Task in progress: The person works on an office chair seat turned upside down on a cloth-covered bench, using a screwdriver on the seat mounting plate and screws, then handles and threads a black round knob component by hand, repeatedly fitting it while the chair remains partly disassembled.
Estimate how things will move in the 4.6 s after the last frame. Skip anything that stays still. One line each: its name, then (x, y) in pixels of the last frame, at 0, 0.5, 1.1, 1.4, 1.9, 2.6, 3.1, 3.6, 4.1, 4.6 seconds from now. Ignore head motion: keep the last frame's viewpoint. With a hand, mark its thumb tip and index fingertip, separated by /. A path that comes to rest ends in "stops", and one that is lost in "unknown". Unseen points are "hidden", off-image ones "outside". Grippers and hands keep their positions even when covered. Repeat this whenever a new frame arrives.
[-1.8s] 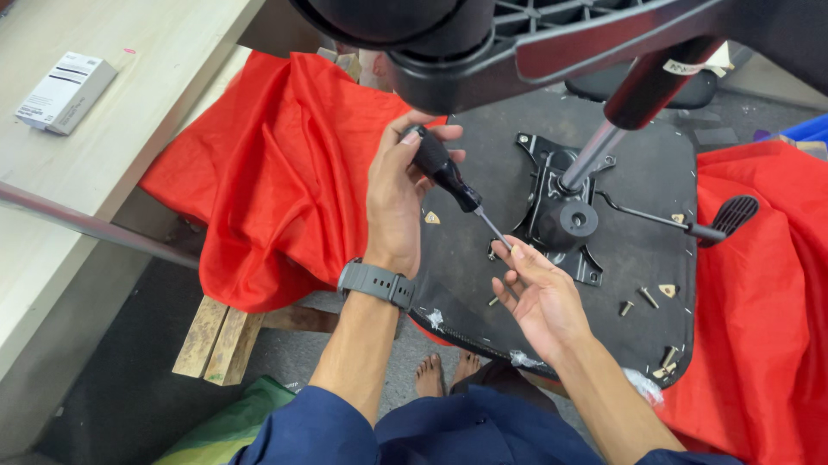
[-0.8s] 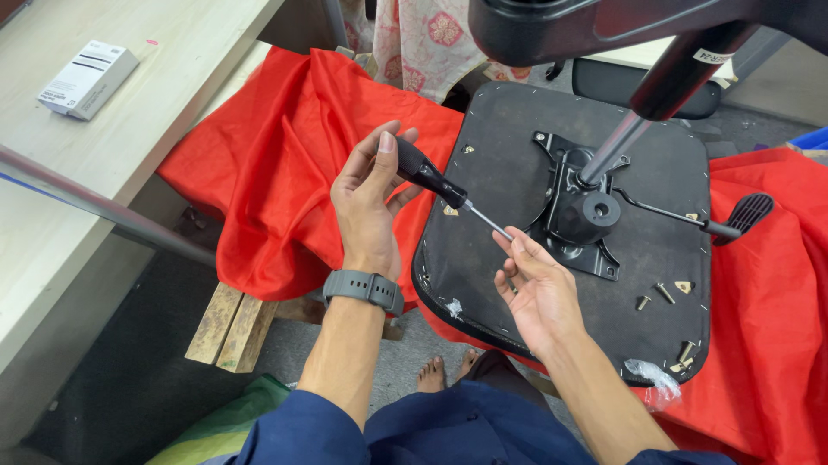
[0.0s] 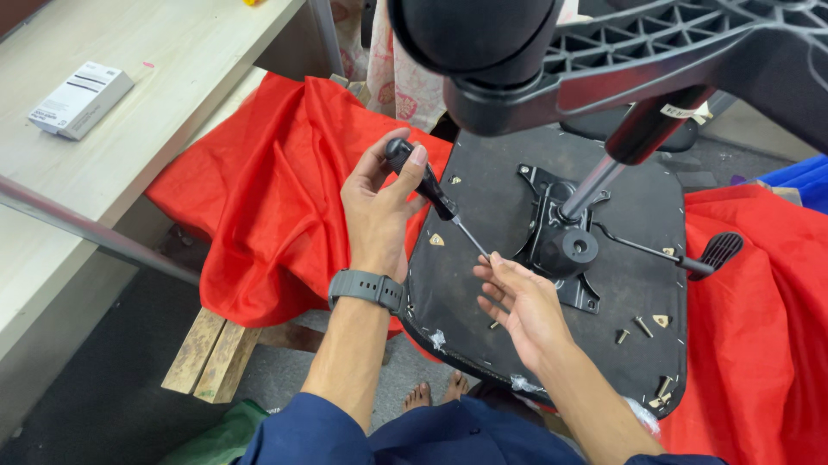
black-handled screwdriver: (433, 192) (450, 169) (427, 169) (421, 173) (419, 173) (415, 189) (414, 183) (419, 179) (430, 167) (428, 164)
left hand: (421, 151)/(411, 133) (466, 149)/(454, 134) (447, 168)/(428, 144) (443, 171)/(421, 147) (440, 168)/(418, 146) (421, 165)/(402, 146) (420, 159)/(401, 140) (429, 158)/(407, 136) (456, 165)/(433, 156) (454, 166)/(427, 151)
right hand: (497, 258)/(482, 261) (486, 240)/(475, 238) (499, 244)/(488, 240) (504, 245)/(492, 241) (508, 243)/(495, 241) (504, 237)/(490, 242) (502, 237)/(488, 242) (502, 235)/(489, 239) (499, 220)/(486, 221) (432, 183)/(453, 155)

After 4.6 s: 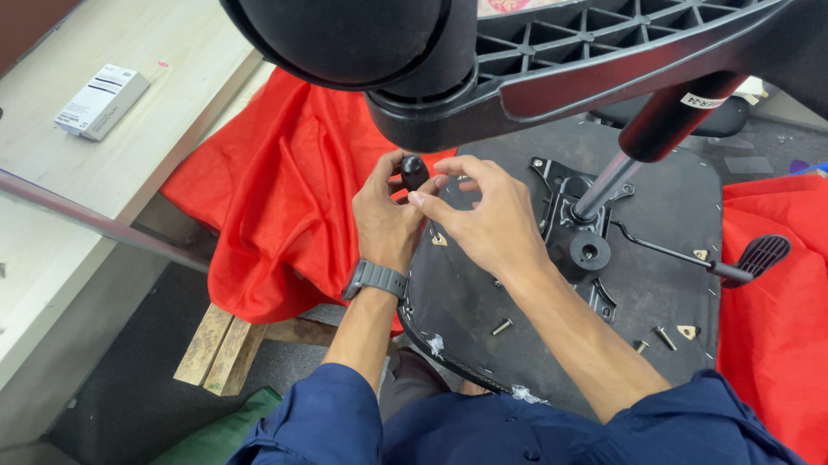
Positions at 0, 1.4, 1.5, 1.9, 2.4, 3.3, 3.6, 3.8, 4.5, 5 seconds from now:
black-handled screwdriver: (415, 176) (441, 184) (441, 183) (435, 189) (436, 193) (442, 181) (446, 181) (450, 182) (447, 178) (432, 178)
left hand: (443, 178)/(415, 160) (447, 196)/(434, 171) (447, 198)/(433, 172) (442, 206)/(430, 180) (440, 215)/(430, 188) (453, 211)/(440, 177) (448, 205)/(441, 177) (457, 206)/(443, 183) (450, 201)/(443, 177) (438, 197)/(438, 160)
right hand: (414, 201)/(441, 166) (428, 192)/(437, 162) (428, 191)/(433, 159) (428, 199)/(424, 161) (414, 204)/(418, 167) (423, 194)/(430, 148) (425, 198)/(435, 158) (425, 193)/(447, 162) (418, 184)/(445, 154) (420, 190)/(432, 155)

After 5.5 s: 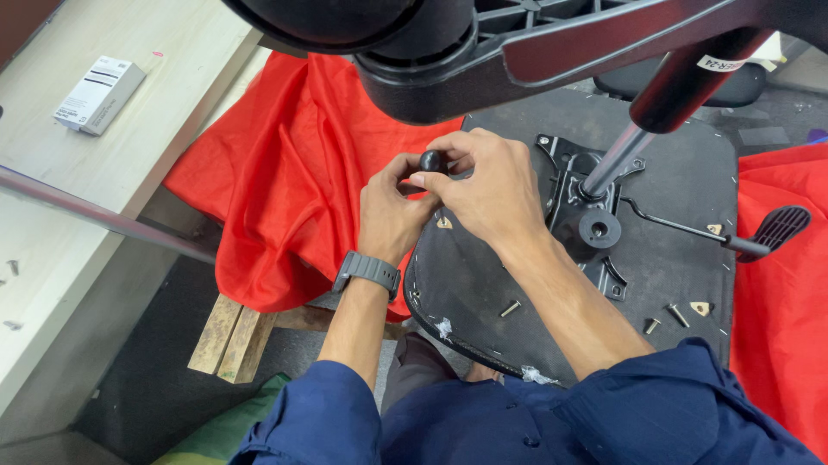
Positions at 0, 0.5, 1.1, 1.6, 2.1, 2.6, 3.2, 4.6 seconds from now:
black-handled screwdriver: (433, 167) (440, 165) (445, 162) (449, 176) (452, 171) (440, 173) (438, 176) (435, 178)
left hand: (440, 186)/(430, 165) (441, 183)/(437, 130) (457, 166)/(442, 145) (466, 178)/(457, 147) (459, 171)/(456, 150) (458, 177)/(430, 170) (457, 175)/(427, 168) (458, 168)/(441, 152)
right hand: (415, 181)/(431, 150) (436, 173)/(439, 116) (435, 187)/(450, 147) (446, 191)/(463, 114) (439, 198)/(463, 128) (439, 197)/(456, 148) (441, 201)/(452, 144) (436, 195)/(452, 137)

